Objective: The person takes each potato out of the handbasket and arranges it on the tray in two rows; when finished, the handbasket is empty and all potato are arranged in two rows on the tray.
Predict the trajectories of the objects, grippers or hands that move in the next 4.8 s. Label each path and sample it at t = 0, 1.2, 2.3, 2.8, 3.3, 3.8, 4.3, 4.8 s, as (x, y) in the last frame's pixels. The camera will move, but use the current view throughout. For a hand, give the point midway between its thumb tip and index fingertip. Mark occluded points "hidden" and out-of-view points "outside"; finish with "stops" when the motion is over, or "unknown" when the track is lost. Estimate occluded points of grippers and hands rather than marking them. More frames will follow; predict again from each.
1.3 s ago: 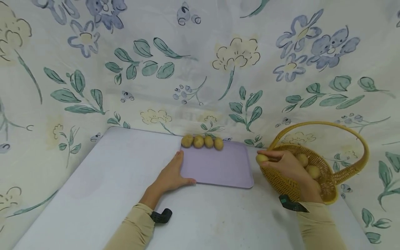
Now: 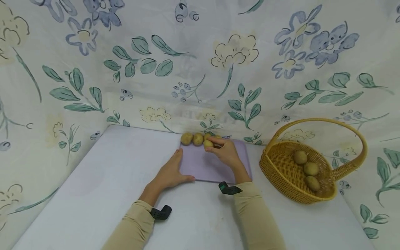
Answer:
small round yellow potato: (208, 144) (185, 147) stops
right hand: (202, 143) (179, 147) (176, 148) (177, 148) (199, 146) (230, 148) (262, 153) (278, 150)

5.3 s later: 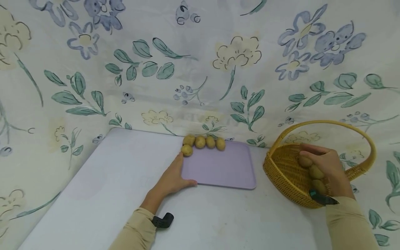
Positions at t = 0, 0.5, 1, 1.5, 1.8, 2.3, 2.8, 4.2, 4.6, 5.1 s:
plump brownish-yellow potato: (305, 160) (305, 160) (305, 160) (304, 160) (305, 159) (304, 160) (305, 159) (301, 159) (301, 159) (301, 151)
right hand: (297, 149) (300, 149) (305, 150) (305, 153) (305, 153) (302, 155) (302, 155) (294, 157) (295, 156) (298, 149)

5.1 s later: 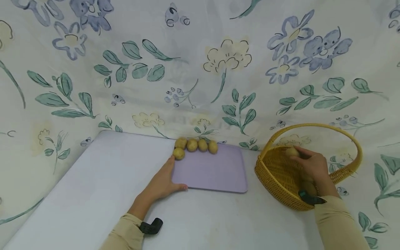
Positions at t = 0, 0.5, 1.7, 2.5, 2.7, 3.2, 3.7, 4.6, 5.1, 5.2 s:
plump brownish-yellow potato: (292, 153) (290, 155) (219, 147) (201, 146) (199, 147) (195, 149) (193, 151) stops
right hand: (289, 152) (288, 153) (215, 146) (198, 144) (195, 145) (191, 146) (188, 147) stops

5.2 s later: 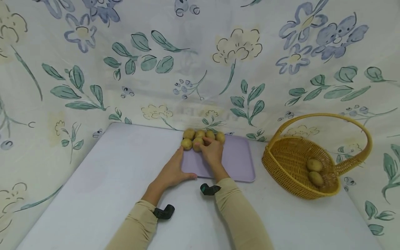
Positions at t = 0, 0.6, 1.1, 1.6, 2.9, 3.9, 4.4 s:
right hand: (196, 140) (198, 140) (215, 140) (246, 152) (312, 154) (309, 158) (303, 160)

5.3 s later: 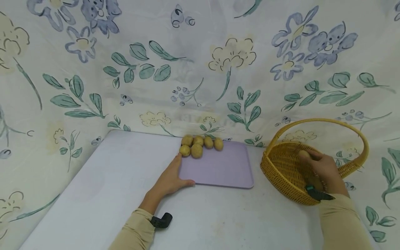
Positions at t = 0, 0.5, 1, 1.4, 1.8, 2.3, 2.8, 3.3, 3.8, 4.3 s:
oval yellow potato: (304, 157) (304, 146) (302, 147) (294, 149) (273, 152) (251, 147) (228, 143) (216, 143) (211, 148) (208, 151)
right hand: (302, 151) (301, 142) (298, 142) (292, 145) (271, 149) (246, 145) (224, 141) (212, 140) (207, 145) (203, 148)

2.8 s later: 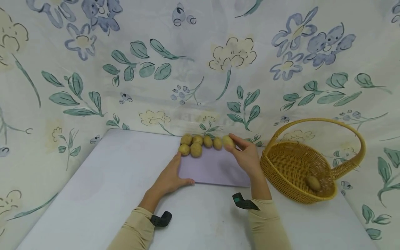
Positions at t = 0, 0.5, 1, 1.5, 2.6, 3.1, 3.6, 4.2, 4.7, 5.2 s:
oval yellow potato: (228, 142) (216, 142) (211, 147) (208, 150) stops
right hand: (223, 140) (212, 139) (206, 144) (203, 147) (201, 150) (201, 149) (201, 149) (206, 146) (222, 142) (264, 149)

